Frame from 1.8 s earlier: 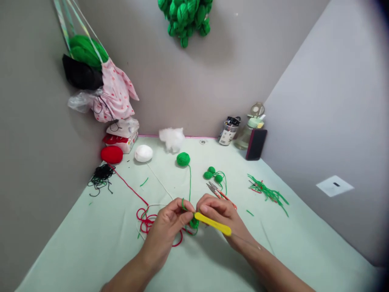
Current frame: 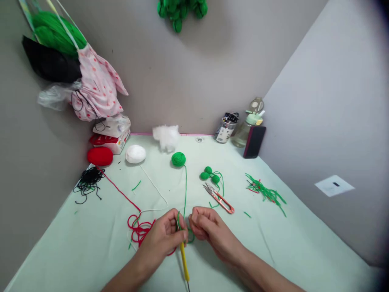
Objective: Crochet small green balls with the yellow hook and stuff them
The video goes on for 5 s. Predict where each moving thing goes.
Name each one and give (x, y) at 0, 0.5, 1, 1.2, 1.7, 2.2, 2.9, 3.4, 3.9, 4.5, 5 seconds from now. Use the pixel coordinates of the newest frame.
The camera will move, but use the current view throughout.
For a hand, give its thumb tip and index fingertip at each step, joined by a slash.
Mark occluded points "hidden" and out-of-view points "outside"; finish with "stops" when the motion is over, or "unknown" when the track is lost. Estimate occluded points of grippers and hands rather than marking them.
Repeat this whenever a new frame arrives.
yellow crochet hook: (184, 260) (183, 255) (196, 279) (197, 286) (194, 288) (194, 279) (188, 263) stops
left hand: (196, 235)/(184, 229) (187, 222)/(181, 217) (192, 228)/(190, 236) (197, 236)/(188, 237) (197, 237)/(182, 230) (197, 233)/(189, 231) (186, 221)/(188, 211) (185, 218)/(186, 208) stops
right hand: (190, 218)/(201, 228) (196, 212)/(192, 218) (190, 234)/(183, 240) (193, 240)/(186, 247) (188, 225)/(186, 229) (189, 221)/(186, 224) (186, 220)/(187, 222) (186, 221)/(186, 224) (188, 221)/(187, 223) (188, 222)/(186, 226) (187, 224)/(182, 224)

